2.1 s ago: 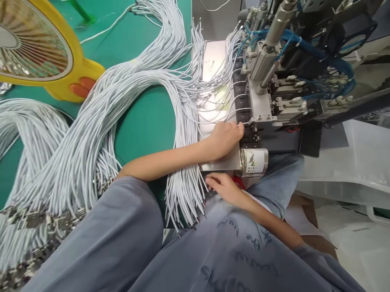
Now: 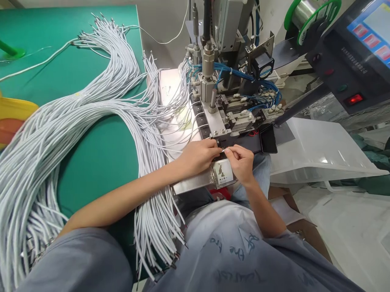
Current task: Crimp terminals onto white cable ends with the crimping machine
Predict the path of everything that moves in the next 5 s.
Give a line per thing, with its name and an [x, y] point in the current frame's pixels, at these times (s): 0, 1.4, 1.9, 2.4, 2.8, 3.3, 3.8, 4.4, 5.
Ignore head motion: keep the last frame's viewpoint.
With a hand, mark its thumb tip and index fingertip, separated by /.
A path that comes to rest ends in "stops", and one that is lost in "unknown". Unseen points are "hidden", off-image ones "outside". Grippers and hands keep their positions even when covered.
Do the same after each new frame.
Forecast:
white cable: [222, 150] [221, 148] [219, 149] [208, 141] [203, 142] [203, 142] hidden hidden hidden
white cable: hidden hidden hidden [212, 179] [218, 184] [226, 155] [225, 155] [223, 152] [222, 149]
left hand: [215, 152]/[219, 153] [217, 154]/[220, 152] [212, 156]/[213, 155] [198, 150]/[203, 147] [230, 169]/[227, 170] [227, 155]/[229, 158] [222, 156]/[223, 160] [218, 152]/[217, 159] [211, 154]/[216, 156]
right hand: [226, 150]/[224, 156] [226, 149]/[226, 151] [223, 146]/[228, 153] [215, 179]/[213, 186] [211, 190]/[209, 195] [231, 153]/[229, 151] [229, 154]/[229, 161] [229, 153]/[225, 158] [231, 148]/[226, 151]

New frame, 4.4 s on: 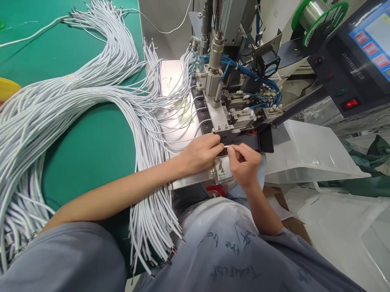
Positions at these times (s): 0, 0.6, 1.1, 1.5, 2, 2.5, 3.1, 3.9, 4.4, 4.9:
white cable: [225, 146] [222, 144] [222, 142] [222, 143] [218, 145] [206, 138] [201, 137] hidden hidden hidden
white cable: hidden hidden hidden hidden hidden [172, 201] [228, 156] [230, 155] [229, 154] [222, 144]
left hand: [220, 146]/[218, 154] [211, 150]/[215, 152] [212, 149]/[217, 149] [214, 149]/[218, 148] [204, 152]/[203, 156] [198, 145]/[202, 145] [230, 156]/[233, 152] [226, 156]/[228, 161] [222, 155]/[216, 158] [212, 148]/[215, 150]
right hand: [230, 147]/[225, 153] [230, 144]/[226, 146] [225, 143]/[226, 147] [226, 142]/[226, 146] [226, 140]/[229, 147] [173, 204]/[174, 210] [233, 158]/[237, 157] [233, 155]/[231, 161] [231, 154]/[232, 163] [232, 143]/[227, 146]

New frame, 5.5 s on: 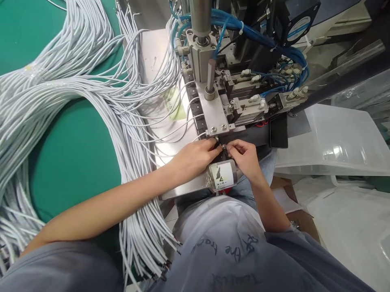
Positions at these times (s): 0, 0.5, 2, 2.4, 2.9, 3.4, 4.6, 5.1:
white cable: [222, 146] [222, 146] [200, 138] [200, 138] hidden hidden hidden hidden
white cable: hidden hidden [198, 218] [227, 173] [224, 166] [223, 164] [222, 147] [222, 147]
left hand: [210, 153]/[221, 147] [211, 153]/[220, 146] [230, 184]/[227, 180] [226, 167]/[233, 170] [221, 162]/[226, 166] [217, 161]/[217, 167] [210, 154]/[218, 150] [211, 153]/[219, 148]
right hand: [227, 146]/[226, 150] [226, 144]/[227, 148] [194, 205]/[195, 212] [235, 166]/[235, 159] [228, 161]/[227, 165] [229, 161]/[228, 172] [228, 145]/[228, 148] [226, 145]/[226, 148]

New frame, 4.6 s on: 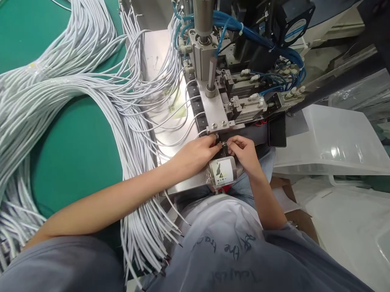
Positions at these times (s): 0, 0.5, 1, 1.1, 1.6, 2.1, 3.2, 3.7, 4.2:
white cable: [222, 144] [222, 144] [218, 146] [217, 147] [203, 138] [205, 137] [199, 143] hidden hidden
white cable: hidden hidden hidden hidden [169, 206] [192, 193] [237, 181] [234, 177] [229, 167]
left hand: [210, 151]/[217, 148] [211, 151]/[218, 146] [205, 153]/[206, 153] [199, 153]/[199, 158] [197, 154]/[201, 157] [197, 149]/[199, 150] [233, 177]/[236, 179] [231, 173]/[230, 177] [226, 164]/[228, 166]
right hand: [228, 143]/[227, 145] [226, 142]/[226, 146] [224, 139]/[228, 147] [228, 138]/[232, 146] [175, 212]/[174, 207] [202, 196]/[197, 199] [240, 170]/[233, 173] [242, 166]/[234, 172] [236, 157]/[231, 166]

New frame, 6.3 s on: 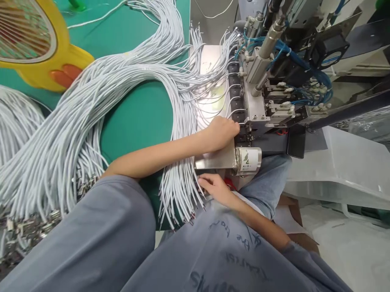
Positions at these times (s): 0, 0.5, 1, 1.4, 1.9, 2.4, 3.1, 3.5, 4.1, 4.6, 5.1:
white cable: [197, 178] [238, 175] [211, 172] [260, 140] [267, 128] [266, 124] [262, 126] [263, 126] [260, 124] [258, 129] [256, 129]
left hand: [228, 129]/[229, 131] [265, 166]/[257, 164] [252, 144]/[244, 150] [250, 140]/[251, 144] [255, 132]/[257, 139] [255, 130]/[254, 133] [254, 129]/[248, 136] [255, 131]/[250, 136] [253, 128]/[246, 134] [240, 134]/[245, 137] [237, 137]/[243, 139]
right hand: [197, 181]/[198, 189] [237, 169]/[233, 168] [224, 176]/[217, 177] [257, 140]/[258, 140] [260, 131]/[256, 133] [262, 129]/[256, 131] [259, 130]/[254, 136] [261, 128]/[255, 136] [259, 129]/[254, 141] [261, 132]/[255, 137] [254, 134]/[252, 139]

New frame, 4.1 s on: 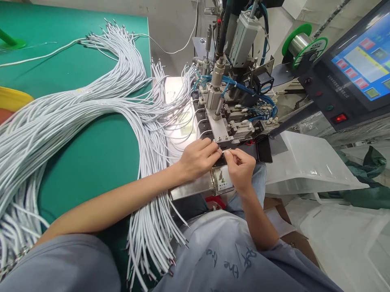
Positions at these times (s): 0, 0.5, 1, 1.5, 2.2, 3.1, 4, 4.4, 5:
white cable: [222, 152] [226, 153] [225, 152] [224, 150] [220, 154] [208, 149] [206, 147] hidden hidden
white cable: hidden hidden hidden hidden hidden [179, 213] [232, 165] [232, 162] [230, 160]
left hand: [220, 152]/[217, 158] [213, 157]/[219, 158] [211, 159]/[218, 159] [216, 160]/[219, 158] [207, 161]/[205, 165] [202, 155]/[204, 157] [229, 166]/[231, 170] [227, 162]/[229, 168] [227, 162]/[224, 167]
right hand: [226, 152]/[225, 162] [231, 152]/[227, 157] [227, 153]/[226, 158] [226, 155]/[227, 157] [227, 151]/[227, 158] [179, 215]/[177, 220] [233, 164]/[231, 165] [235, 162]/[233, 165] [234, 159]/[231, 165]

